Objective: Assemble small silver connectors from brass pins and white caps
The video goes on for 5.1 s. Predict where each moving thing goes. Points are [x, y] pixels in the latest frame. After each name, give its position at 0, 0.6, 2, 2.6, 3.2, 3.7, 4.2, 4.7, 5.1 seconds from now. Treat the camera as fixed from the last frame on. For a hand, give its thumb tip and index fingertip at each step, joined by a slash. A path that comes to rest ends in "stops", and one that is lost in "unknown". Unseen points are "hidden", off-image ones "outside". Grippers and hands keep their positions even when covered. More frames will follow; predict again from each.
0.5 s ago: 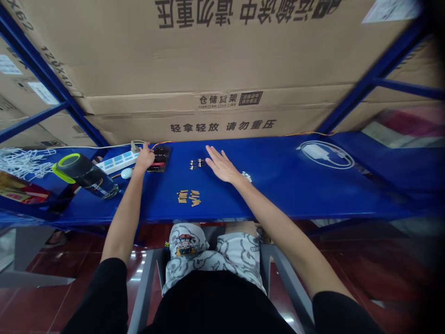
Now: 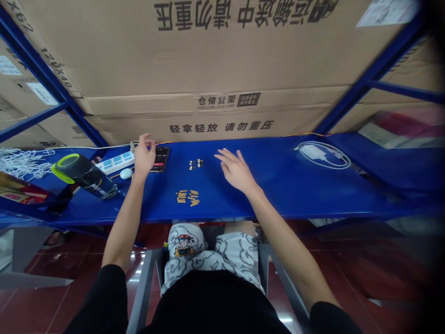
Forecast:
left hand: [153, 144]/[152, 135] [185, 181]/[188, 183] [204, 192]/[205, 194] [207, 192]/[207, 192] [211, 196]/[210, 192] [205, 189]/[204, 189] [208, 192]/[207, 193] stops
right hand: [225, 164]/[215, 156] [242, 179]/[238, 177] [220, 191]/[213, 186] [215, 191]/[212, 191] [217, 191]/[213, 193] [218, 188]/[215, 181] [218, 188]/[214, 188] [216, 192]/[211, 189] [214, 193]/[213, 193]

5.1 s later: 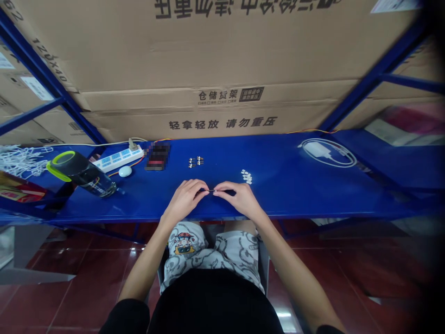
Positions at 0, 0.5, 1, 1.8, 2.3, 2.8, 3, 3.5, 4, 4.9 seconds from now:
left hand: [208, 192]/[208, 192] [209, 193]/[209, 193] [211, 195]/[210, 194] [212, 196]/[210, 195] [210, 196]/[209, 193] [202, 191]/[206, 191] [201, 191]/[206, 193] [204, 191]/[203, 192] [202, 188]/[207, 186] [202, 189]/[207, 183]
right hand: [214, 192]/[213, 192] [214, 193]/[212, 194] [215, 196]/[212, 196] [213, 194]/[211, 195] [215, 192]/[212, 194] [214, 194]/[213, 196] [214, 194]/[212, 196] [220, 188]/[211, 187] [225, 188]/[214, 180] [223, 187]/[215, 180]

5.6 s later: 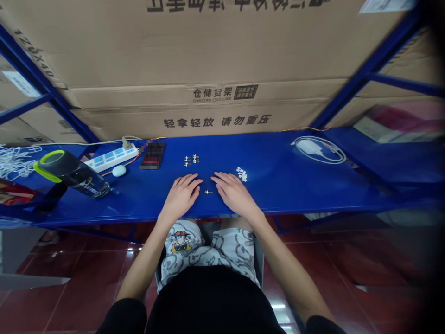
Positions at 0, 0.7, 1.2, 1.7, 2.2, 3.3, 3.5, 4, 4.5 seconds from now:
brass pin: hidden hidden [196, 187] [195, 187] [195, 184] [206, 187] [206, 188] [206, 190] [205, 185]
small white cap: hidden hidden [243, 179] [245, 182] [217, 183] [210, 187] [209, 188] [207, 190] [207, 185]
left hand: [198, 187]/[203, 181] [187, 177]/[191, 177] [195, 187]/[193, 188] [191, 185]/[191, 186] [192, 182]/[193, 184] [205, 189]/[206, 188] [205, 190]/[206, 189] [206, 191]/[206, 189] [204, 188]/[205, 185]
right hand: [219, 185]/[211, 178] [238, 179]/[234, 176] [246, 182]/[245, 182] [247, 182]/[246, 185] [220, 182]/[219, 183] [209, 190]/[211, 187] stops

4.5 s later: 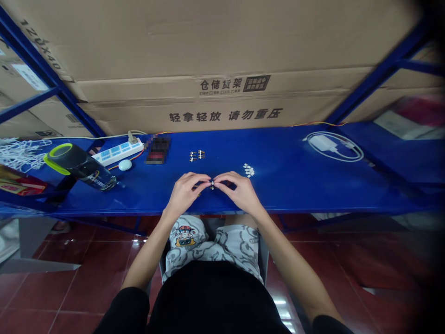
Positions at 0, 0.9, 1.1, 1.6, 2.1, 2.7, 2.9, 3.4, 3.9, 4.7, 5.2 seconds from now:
brass pin: hidden hidden hidden hidden hidden hidden hidden hidden [186, 181] [187, 180] [195, 177]
small white cap: hidden hidden hidden hidden hidden hidden hidden hidden hidden [254, 174] [242, 179]
left hand: [210, 184]/[211, 181] [205, 182]/[208, 183] [205, 183]/[209, 181] [205, 183]/[210, 177] [205, 183]/[210, 178] [206, 183]/[210, 178] [205, 183]/[210, 179] [197, 175]/[202, 171] [186, 177]/[186, 178] [187, 178]/[186, 179] [193, 175]/[193, 176]
right hand: [217, 184]/[214, 185] [220, 181]/[214, 182] [228, 179]/[218, 176] [226, 180]/[217, 171] [226, 180]/[217, 174] [226, 180]/[217, 174] [225, 180]/[217, 174] [226, 180]/[218, 174] [226, 180]/[218, 174] [258, 175]/[255, 173] [243, 179]/[242, 181]

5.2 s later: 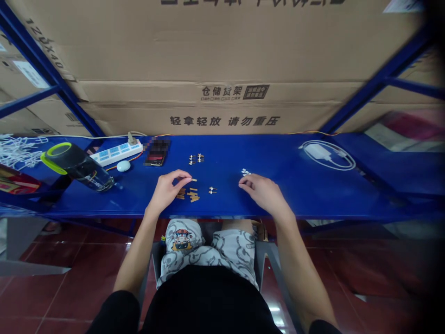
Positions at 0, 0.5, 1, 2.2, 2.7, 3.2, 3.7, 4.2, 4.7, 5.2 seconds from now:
brass pin: [194, 180] [211, 186] [212, 186] [214, 187] [214, 187] [215, 189] [213, 189] [211, 184] stops
small white cap: [240, 184] [217, 185] [215, 185] [216, 187] [216, 188] [217, 191] [216, 189] [212, 185] stops
left hand: [192, 178]/[192, 179] [211, 188]/[212, 181] [210, 188]/[212, 184] [213, 190]/[213, 186] [212, 189]/[213, 187] [214, 191]/[215, 191] [213, 190]/[214, 190] [210, 187]/[211, 186] stops
right hand: [241, 184]/[240, 186] [219, 183]/[217, 184] [217, 186]/[214, 184] [217, 190]/[218, 189] [217, 190]/[218, 190] [217, 196]/[220, 193] [216, 193]/[217, 188] [216, 188]/[212, 183] [216, 188]/[210, 182] [216, 187]/[208, 182]

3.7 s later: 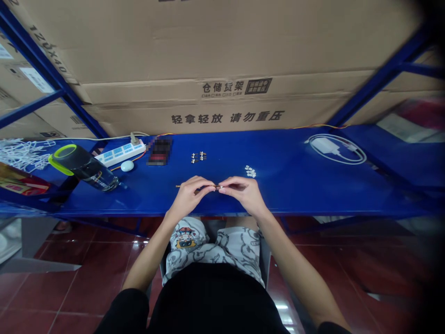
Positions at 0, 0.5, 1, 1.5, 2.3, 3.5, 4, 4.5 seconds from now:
left hand: [215, 188]/[217, 188] [213, 185]/[214, 184] [214, 185]/[214, 184] [213, 186]/[214, 185] [214, 186]/[215, 184] [209, 183]/[212, 183] [207, 184]/[212, 181] [207, 184]/[212, 179]
right hand: [219, 191]/[220, 186] [218, 186]/[215, 181] [219, 186]/[213, 180] [219, 185]/[210, 180] [218, 184]/[215, 180] [222, 182]/[219, 184] [229, 181]/[222, 176] [229, 180]/[221, 175]

